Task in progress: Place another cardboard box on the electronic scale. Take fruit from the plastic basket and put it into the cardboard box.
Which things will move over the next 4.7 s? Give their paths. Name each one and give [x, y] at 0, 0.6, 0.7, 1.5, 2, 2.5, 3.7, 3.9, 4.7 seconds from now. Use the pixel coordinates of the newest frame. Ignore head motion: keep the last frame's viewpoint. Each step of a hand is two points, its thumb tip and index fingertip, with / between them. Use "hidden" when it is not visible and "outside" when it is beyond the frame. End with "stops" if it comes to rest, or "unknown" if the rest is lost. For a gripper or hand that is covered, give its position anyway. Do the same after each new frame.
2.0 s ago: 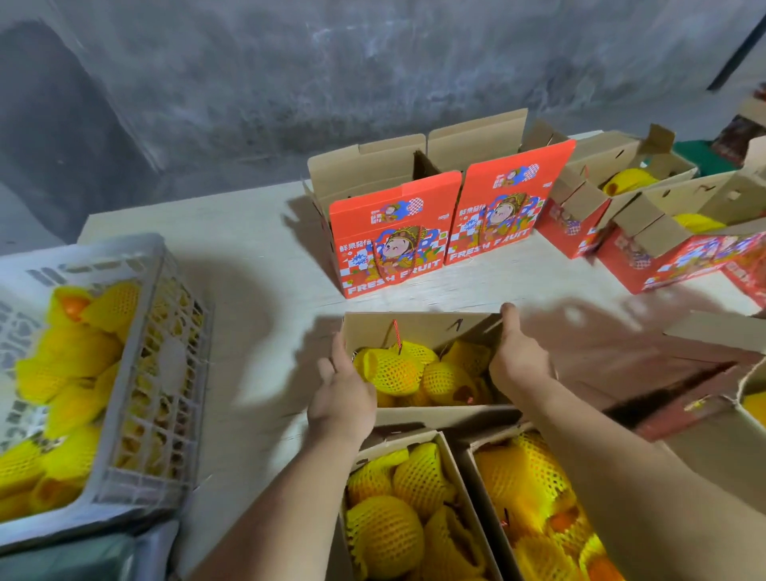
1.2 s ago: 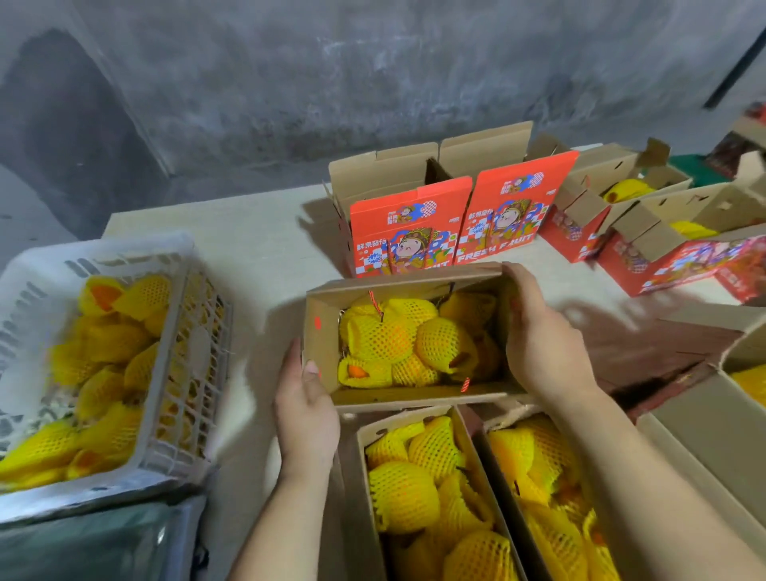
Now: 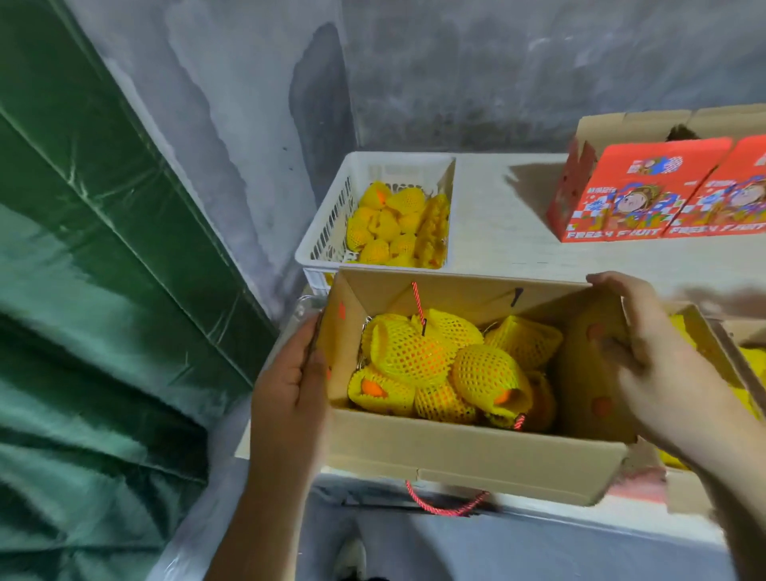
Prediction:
open red cardboard fruit box with rope handle: [476, 381] [379, 324] [381, 324] [363, 327] [375, 329] stops
left hand: [321, 348]/[321, 315] [251, 290]/[268, 272] [254, 288]/[266, 267] [235, 353]/[239, 329] [195, 388]/[211, 371] [204, 319]/[221, 310] [381, 256]/[386, 251] [391, 292]/[399, 274] [379, 252]/[366, 225]
right hand: [597, 342]/[586, 282] [418, 278]/[435, 260] [416, 281]/[423, 277] [366, 367]/[374, 334] [313, 414]/[306, 381] [305, 339]/[301, 312] [416, 293]/[394, 270] [404, 289]/[396, 264] [422, 252]/[426, 240]

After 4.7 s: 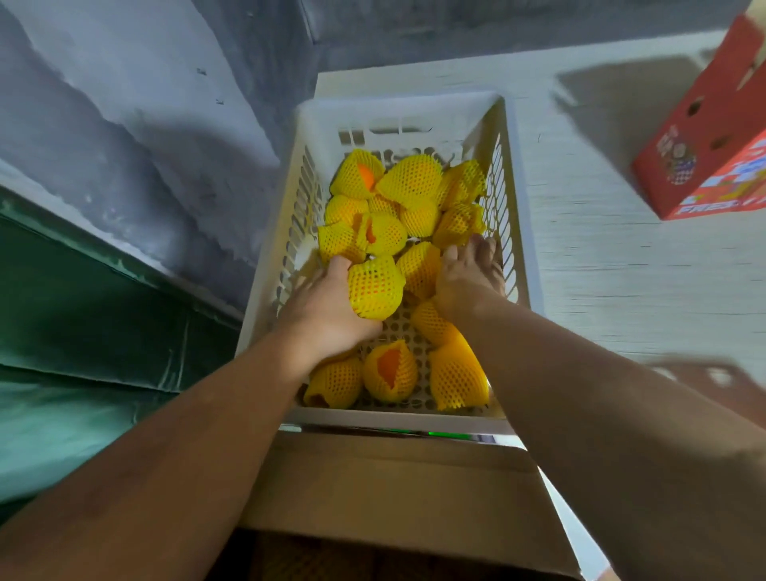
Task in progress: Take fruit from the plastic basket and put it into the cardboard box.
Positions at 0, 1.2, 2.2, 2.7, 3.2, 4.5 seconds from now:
fruit in yellow foam net: [376, 287] [256, 514] [362, 542] [405, 554] stops
left hand: [383, 322]/[350, 263] outside/[143, 574] unknown

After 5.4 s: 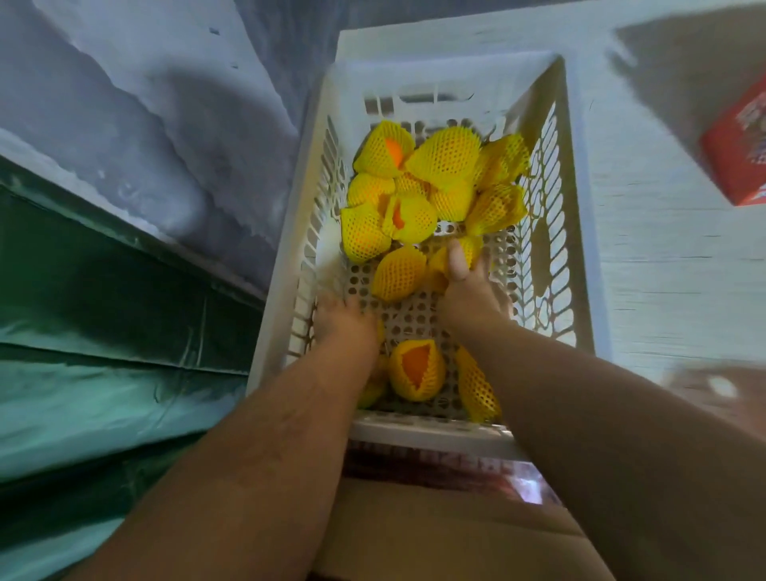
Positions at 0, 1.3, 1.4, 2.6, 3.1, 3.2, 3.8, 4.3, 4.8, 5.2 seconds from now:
fruit in yellow foam net: [372, 332] [328, 574] [407, 569] outside stops
fruit in yellow foam net: [454, 261] outside outside hidden hidden hidden hidden hidden hidden outside
left hand: [372, 353]/[363, 308] outside outside outside unknown

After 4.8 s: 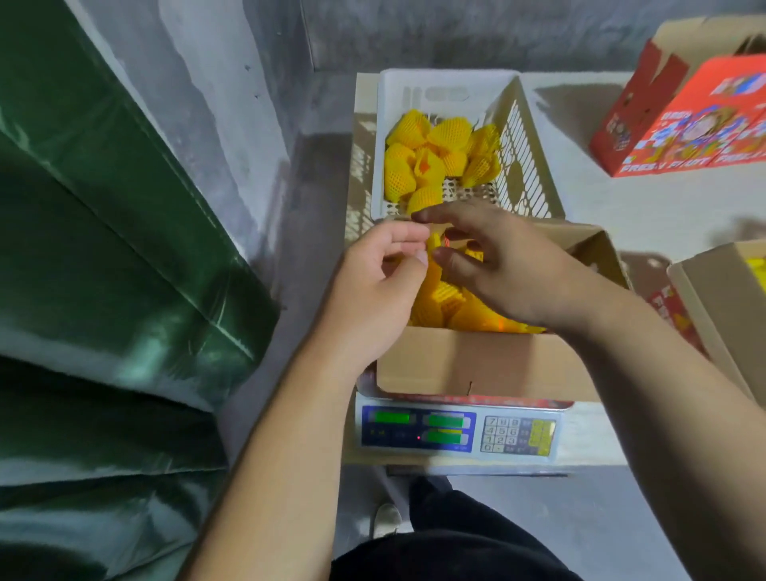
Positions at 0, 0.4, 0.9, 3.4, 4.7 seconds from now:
fruit in yellow foam net: hidden hidden [400, 292] [454, 279] [438, 285]
fruit in yellow foam net: hidden [465, 201] [447, 261] [598, 201] [649, 259]
fruit in yellow foam net: hidden [495, 224] [495, 224] [600, 302] [350, 341]
left hand: [421, 248]/[434, 228] [451, 172]/[458, 169] [449, 243]/[432, 244] [511, 237]/[456, 186] [294, 311]/[321, 312]
right hand: [438, 254]/[419, 218] [469, 193]/[453, 174] [468, 279]/[445, 247] [598, 203]/[556, 210] [615, 275]/[678, 219]

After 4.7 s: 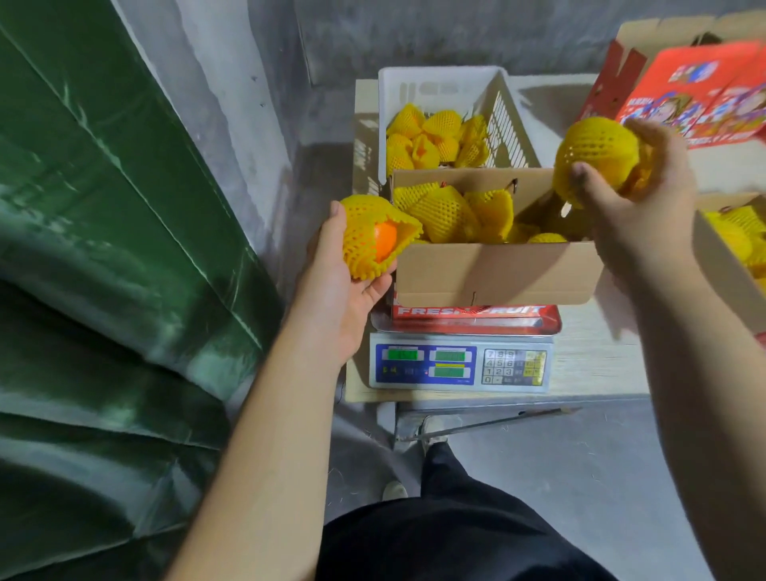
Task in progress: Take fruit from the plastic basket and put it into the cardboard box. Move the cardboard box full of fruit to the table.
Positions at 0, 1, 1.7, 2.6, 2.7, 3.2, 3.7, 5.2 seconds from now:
open red cardboard fruit box with rope handle: [491, 246] [491, 246] [491, 246] [491, 246] [491, 246] [491, 246] [485, 248] outside
fruit in yellow foam net: [598, 159] [510, 226] stops
fruit in yellow foam net: [376, 236] [406, 235] [482, 191] [553, 187] [553, 187] [550, 197] outside outside
left hand: [336, 202]/[349, 225] [401, 211]/[394, 214] [422, 212]/[417, 205] [388, 238]/[393, 221] [389, 237]/[395, 221] [392, 229]/[398, 212] [410, 221]/[399, 216] outside
right hand: [574, 168]/[618, 130] [411, 253]/[410, 207] [473, 222]/[503, 166] [486, 246]/[483, 212] [485, 245]/[483, 214] [534, 208]/[532, 172] [545, 218]/[554, 199] outside

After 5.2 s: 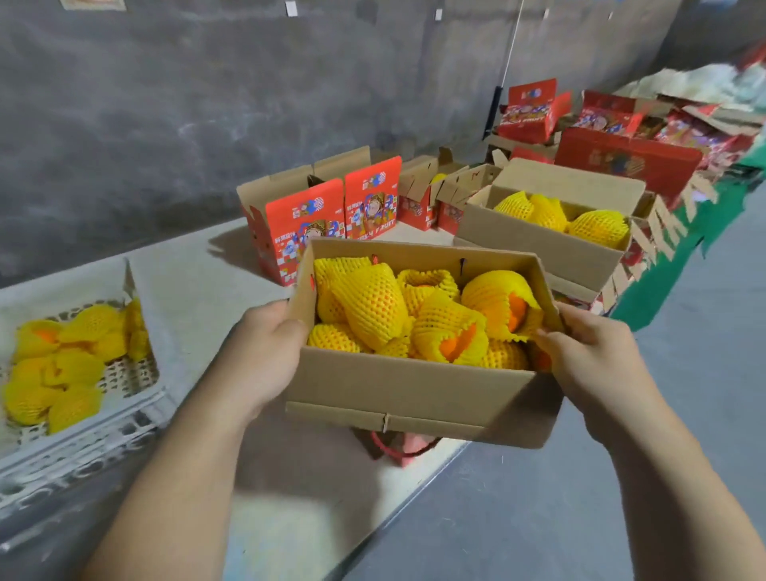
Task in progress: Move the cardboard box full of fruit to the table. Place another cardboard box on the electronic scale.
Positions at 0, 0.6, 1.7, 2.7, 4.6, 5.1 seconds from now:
open red cardboard fruit box with rope handle: [425, 341] [492, 274] [453, 290] [508, 275] hidden hidden
open red cardboard fruit box: [464, 201] [464, 201] [464, 201] [464, 201] [472, 209] [449, 240]
left hand: [296, 325]/[313, 333] [392, 235]/[388, 239] [484, 324]/[455, 320] [547, 215]/[544, 213] [481, 188]/[477, 189] [464, 203]/[459, 209]
right hand: [536, 314]/[520, 310] [550, 285]/[555, 265] [507, 296]/[530, 244] [558, 215]/[541, 197] [475, 191]/[470, 193] unknown

